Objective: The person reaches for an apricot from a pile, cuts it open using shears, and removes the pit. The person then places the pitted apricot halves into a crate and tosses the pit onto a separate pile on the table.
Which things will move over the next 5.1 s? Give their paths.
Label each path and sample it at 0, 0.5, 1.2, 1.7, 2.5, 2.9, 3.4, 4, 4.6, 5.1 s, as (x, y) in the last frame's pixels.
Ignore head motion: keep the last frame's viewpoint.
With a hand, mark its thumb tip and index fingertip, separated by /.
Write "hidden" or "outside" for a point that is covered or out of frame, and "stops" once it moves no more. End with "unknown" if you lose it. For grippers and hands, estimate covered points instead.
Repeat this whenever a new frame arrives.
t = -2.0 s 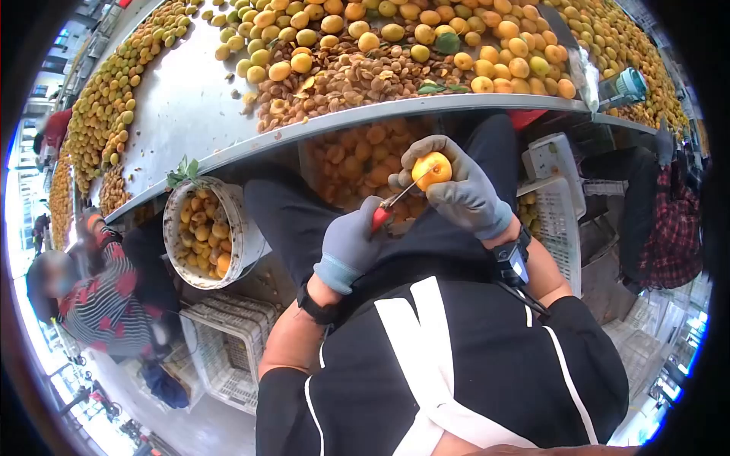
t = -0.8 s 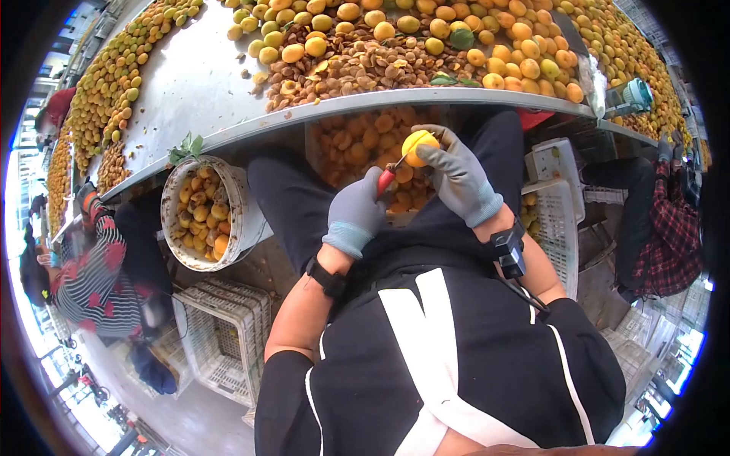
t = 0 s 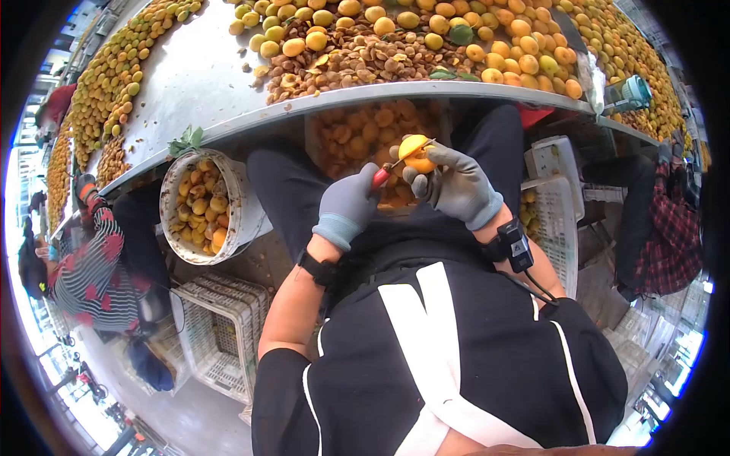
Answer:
red-handled curved cutting tool: (388, 170) (372, 160) (364, 144) (360, 143) (351, 143) (339, 143) (331, 145) (334, 143) (360, 146) (385, 152)
orange apricot: (417, 153) (420, 157) (400, 176) (397, 176) (415, 168) (407, 137) hidden hidden hidden hidden
orange apricot: hidden hidden hidden hidden hidden hidden hidden outside outside (425, 105)
left hand: (375, 188)/(372, 178) (377, 194)/(376, 167) (394, 175)/(381, 155) (384, 167)/(383, 154) (372, 164)/(383, 170) (364, 165)/(375, 171) (357, 164)/(366, 168) (358, 161)/(366, 165) (373, 163)/(377, 167) (390, 170)/(392, 162)
right hand: (435, 143)/(412, 143) (423, 160)/(410, 141) (410, 176)/(394, 159) (398, 166)/(385, 166) (418, 161)/(404, 156) (399, 140)/(411, 147) (404, 129)/(399, 119) (431, 15)/(426, 6) outside (418, 128)/(410, 104)

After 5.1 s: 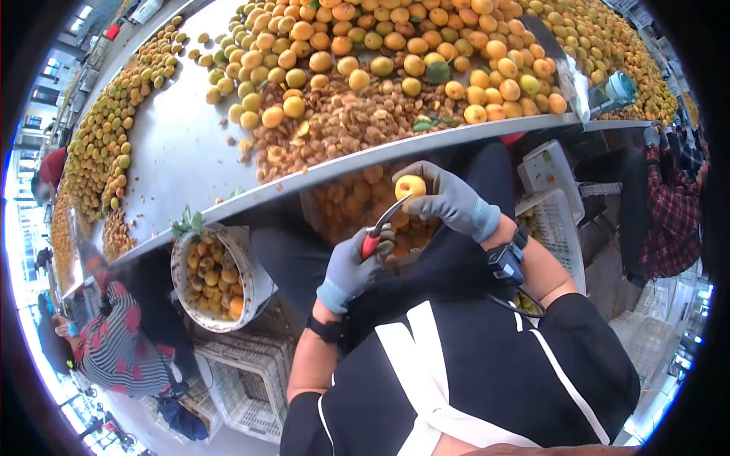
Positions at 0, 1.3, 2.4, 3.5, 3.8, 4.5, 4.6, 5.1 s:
red-handled curved cutting tool: (379, 227) (385, 318) (390, 254) (382, 234) (382, 239) (371, 222) (371, 225) (341, 210)
orange apricot: (411, 189) (393, 352) (402, 280) (398, 237) (401, 238) (394, 255) (396, 260) (398, 237)
left hand: (387, 245)/(388, 235) (380, 336)/(374, 326) (384, 280)/(375, 270) (372, 247)/(367, 243) (377, 254)/(375, 244) (403, 258)/(383, 224) (406, 259)/(389, 225) (381, 230)/(384, 211)
right hand: (407, 208)/(396, 177) (400, 341)/(389, 329) (408, 274)/(391, 247) (395, 239)/(381, 217) (402, 234)/(381, 215) (394, 271)/(391, 236) (398, 275)/(390, 243) (421, 236)/(402, 211)

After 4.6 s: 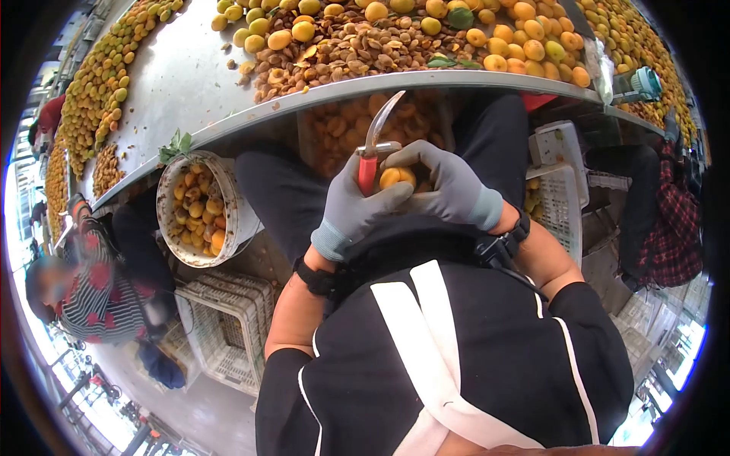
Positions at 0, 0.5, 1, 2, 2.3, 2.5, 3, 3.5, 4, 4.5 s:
red-handled curved cutting tool: (372, 145) (340, 124) (353, 119) (363, 144) (316, 148) (306, 150) (322, 145) (337, 142) stops
orange apricot: (397, 180) (400, 157) (420, 122) (416, 149) hidden hidden hidden hidden hidden hidden
left hand: (408, 188)/(392, 149) (383, 150)/(389, 132) (375, 141)/(365, 128) (379, 170)/(385, 168) (344, 168)/(353, 168) (333, 167)/(344, 168) (345, 163)/(354, 165) (353, 161)/(359, 163) stops
right hand: (396, 204)/(392, 167) (427, 165)/(409, 134) (426, 121)/(414, 102) (418, 149)/(409, 131) (393, 116)/(397, 118) (395, 132)/(389, 130) (410, 18)/outside outside (379, 2)/outside outside

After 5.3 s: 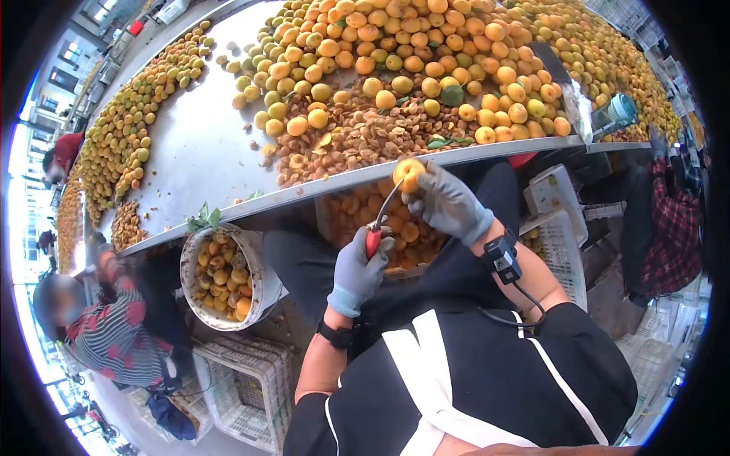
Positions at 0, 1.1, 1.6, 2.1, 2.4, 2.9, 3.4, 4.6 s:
red-handled curved cutting tool: (379, 222) (394, 204) (401, 222) (405, 227) (403, 223) (399, 216) (395, 221) (402, 228)
yellow-orange apricot: (409, 176) (431, 177) (430, 192) (431, 201) (430, 201) (422, 194) (416, 202) (421, 212)
left hand: (388, 241)/(384, 231) (395, 222)/(384, 216) (400, 245)/(393, 230) (401, 248)/(395, 236) (397, 242)/(394, 231) (398, 237)/(395, 228) (393, 241)/(390, 225) (387, 236)/(385, 234)
right hand: (423, 169)/(403, 161) (452, 179)/(430, 160) (443, 202)/(431, 170) (440, 214)/(431, 179) (435, 214)/(432, 181) (428, 208)/(420, 176) (425, 208)/(409, 190) (427, 210)/(410, 199)

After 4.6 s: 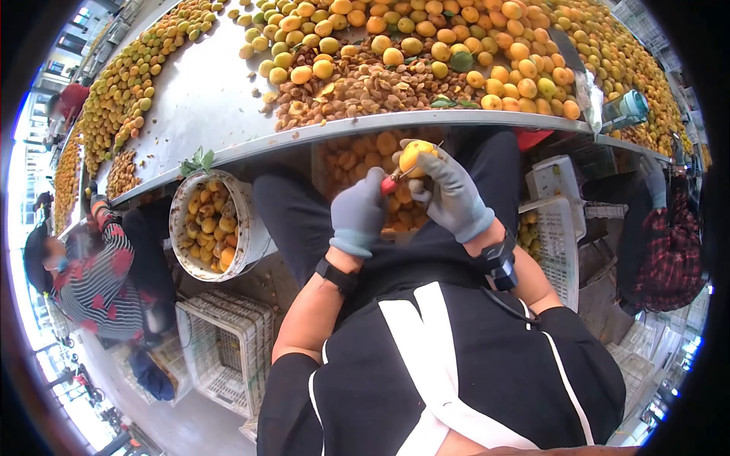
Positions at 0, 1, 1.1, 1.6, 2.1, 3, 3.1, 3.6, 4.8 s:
red-handled curved cutting tool: (397, 178) (393, 194) (397, 197) (398, 192) (395, 185) (391, 185) (391, 183) (400, 163) (353, 140)
yellow-orange apricot: (417, 158) (432, 164) (432, 165) (427, 168) (424, 162) (420, 168) (415, 164) (421, 186) (409, 164)
left hand: (380, 185)/(379, 182) (387, 213)/(388, 197) (389, 214)/(391, 198) (385, 205)/(385, 194) (383, 196)/(383, 187) (380, 190)/(383, 175) (378, 197)/(383, 181) (423, 200)/(394, 153) (378, 161)/(396, 146)
right hand: (424, 153)/(407, 144) (439, 171)/(424, 139) (436, 175)/(422, 142) (432, 173)/(416, 148) (415, 180)/(408, 155) (421, 173)/(405, 155) (421, 162)/(408, 151) (432, 159)/(410, 165) (417, 149)/(411, 149)

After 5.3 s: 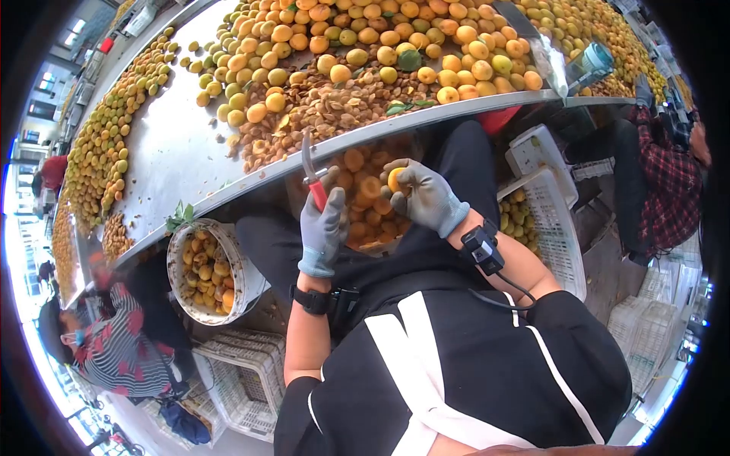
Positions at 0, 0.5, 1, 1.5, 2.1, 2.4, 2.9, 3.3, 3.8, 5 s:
red-handled curved cutting tool: (311, 174) (319, 190) (288, 208) (290, 203) (311, 200) (317, 198) (323, 196) (323, 196) (322, 196) (311, 205)
yellow-orange apricot: (397, 179) (386, 189) hidden hidden hidden hidden hidden hidden hidden hidden
yellow-orange apricot: hidden hidden hidden hidden hidden hidden (314, 18) (336, 33) (342, 28) (332, 152)
left hand: (338, 187)/(337, 172) (347, 206)/(339, 186) (318, 218)/(320, 204) (315, 213)/(323, 203) (330, 210)/(336, 203) (332, 210)/(341, 205) (338, 207)/(344, 200) (338, 209)/(345, 201) (339, 211)/(347, 204) (319, 219)/(306, 201)
right hand: (400, 177)/(390, 165) (387, 194)/(377, 177) (378, 192)/(365, 180) (366, 64)/(356, 52) (320, 9)/outside (321, 30)/(324, 13) (308, 24)/(315, 16) (336, 34)/(332, 26) (351, 27)/(348, 19) (355, 136)/(320, 151)

